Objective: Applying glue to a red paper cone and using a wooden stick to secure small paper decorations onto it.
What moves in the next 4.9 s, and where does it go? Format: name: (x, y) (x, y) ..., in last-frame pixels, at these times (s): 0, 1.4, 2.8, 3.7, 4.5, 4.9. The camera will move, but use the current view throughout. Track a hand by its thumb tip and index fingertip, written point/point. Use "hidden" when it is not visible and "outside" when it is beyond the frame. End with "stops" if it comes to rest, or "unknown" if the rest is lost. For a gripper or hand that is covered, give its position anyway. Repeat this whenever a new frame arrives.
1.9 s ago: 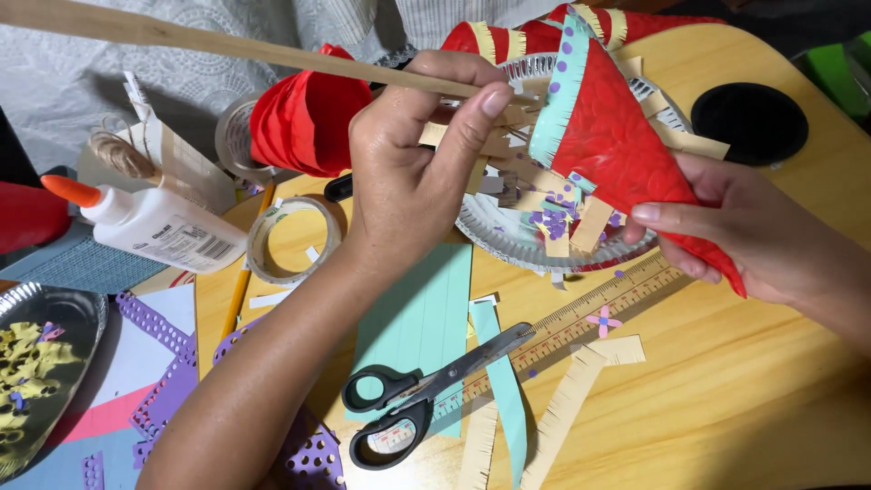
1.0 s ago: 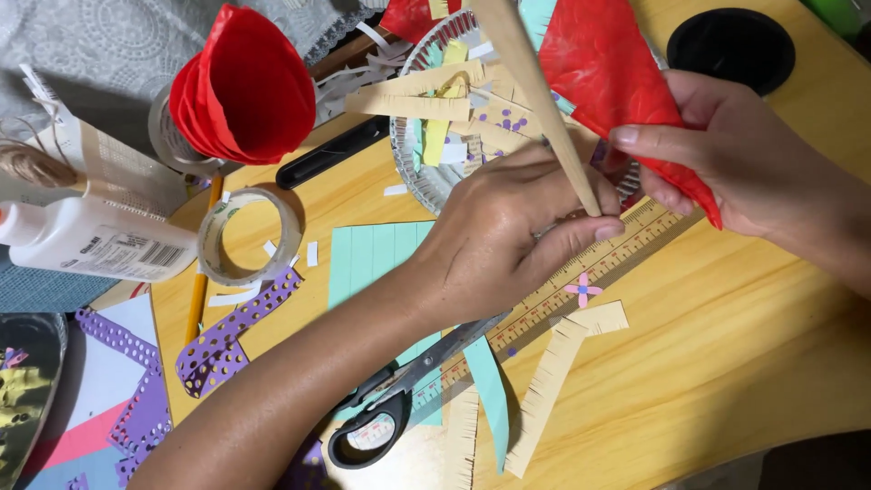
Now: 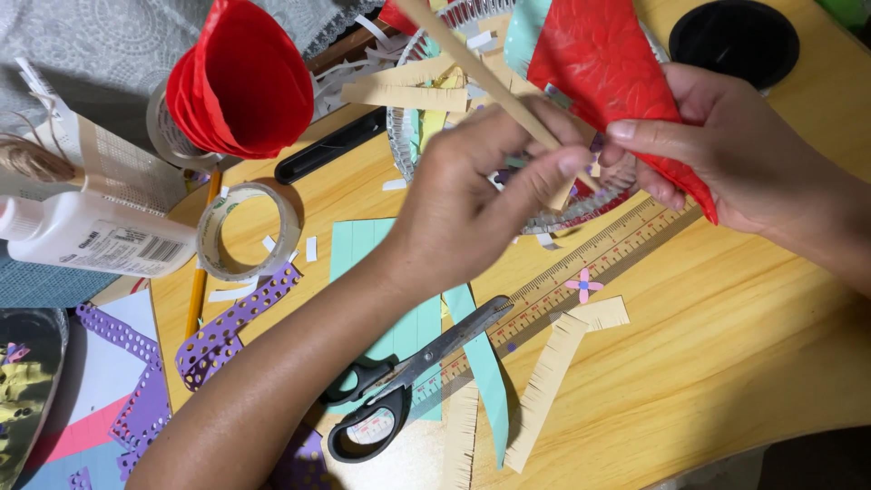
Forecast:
long wooden stick: (493, 86) (265, 41) (334, 80) (317, 55) (313, 46) (318, 23)
red paper cone with mint fringe and purple dots: (610, 75) (589, 90) stops
left hand: (585, 162)/(589, 156) (449, 36)/(457, 40) (474, 49)/(472, 49) (474, 48)/(463, 47) (483, 54)/(454, 55) (481, 51)/(453, 59)
right hand: (613, 130)/(616, 129) (609, 154)/(601, 139) (608, 156)/(601, 142) stops

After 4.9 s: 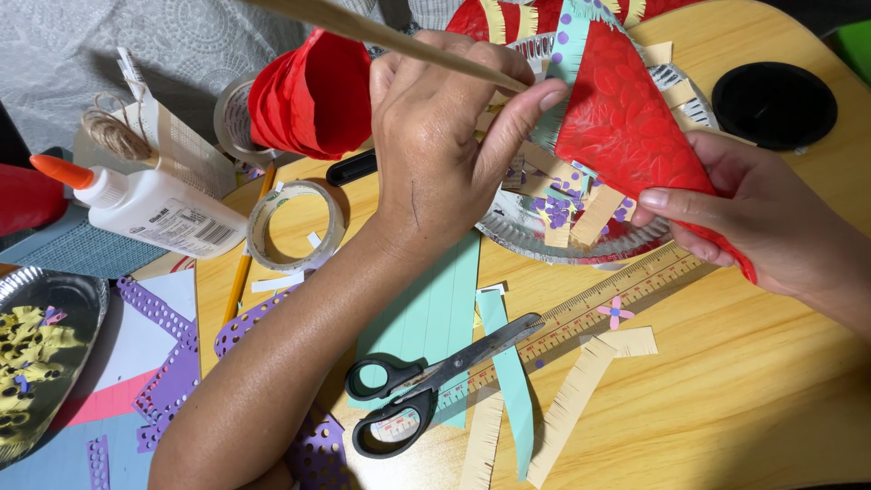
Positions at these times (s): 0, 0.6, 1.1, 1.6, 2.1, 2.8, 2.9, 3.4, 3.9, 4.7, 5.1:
long wooden stick: (415, 49) (425, 22) (418, 22) (399, 10) outside outside outside outside outside (324, 5) (323, 3)
small purple paper dot: hidden (541, 99) (542, 102) (543, 87) (573, 63) (554, 81) (551, 83) (548, 85) (563, 68) stops
left hand: (558, 88)/(528, 92) (515, 56)/(503, 52) (507, 54)/(504, 50) (474, 20)/(472, 49) (491, 25)/(494, 34) (500, 39)/(497, 40) (500, 41)/(496, 40) (490, 27)/(486, 43) (471, 15)/(476, 24) (489, 32)/(489, 44) (485, 31)/(484, 36)
right hand: (648, 197)/(643, 185) (648, 199)/(645, 187) (649, 200)/(644, 188) (648, 201)/(644, 185) (656, 193)/(639, 162) (654, 198)/(645, 169) (654, 199)/(643, 165) (652, 202)/(638, 165) (656, 195)/(644, 164) (655, 197)/(646, 167) (658, 195)/(650, 172)

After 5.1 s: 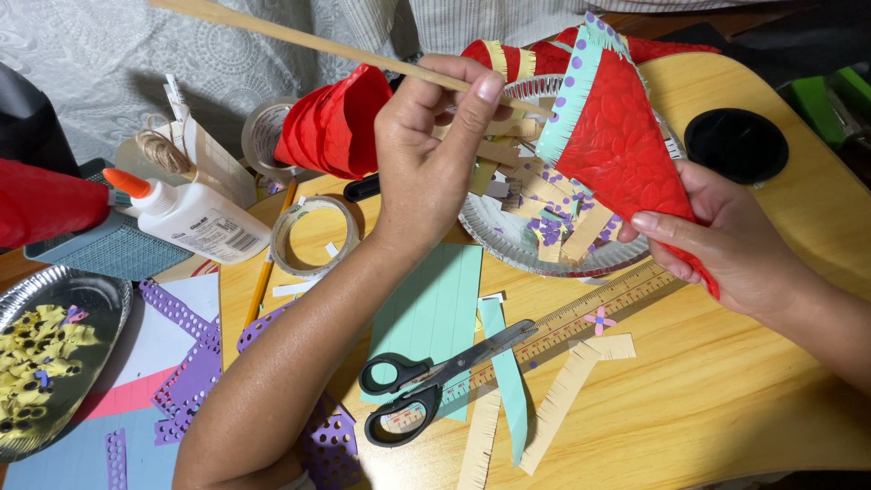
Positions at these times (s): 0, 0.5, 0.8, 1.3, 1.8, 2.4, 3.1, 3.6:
long wooden stick: (365, 57) (349, 51) (358, 52) (532, 143) (582, 226) (546, 226) (563, 217) (492, 203)
red paper cone with mint fringe and purple dots: (616, 150) (650, 125) (672, 124) (688, 154) (677, 184) (613, 225) (622, 209) (615, 187)
small purple paper dot: (532, 365) (532, 365) (532, 365) (532, 365) (532, 365) (532, 365) (519, 345) (548, 323)
small purple paper dot: (554, 117) (591, 74) hidden hidden hidden hidden hidden hidden
left hand: (493, 83)/(492, 86) (465, 66)/(468, 75) (479, 77)/(482, 85) (574, 203)/(569, 206) (556, 343)/(557, 337) (527, 339)/(523, 330) (525, 326)/(530, 336) (543, 309)/(551, 298)
right hand: (637, 218)/(631, 198) (656, 198)/(645, 183) (678, 185)/(653, 170) (667, 181)/(653, 157) (662, 189)/(645, 212) (622, 256)/(638, 286) (627, 232)/(632, 260) (631, 231)/(629, 257)

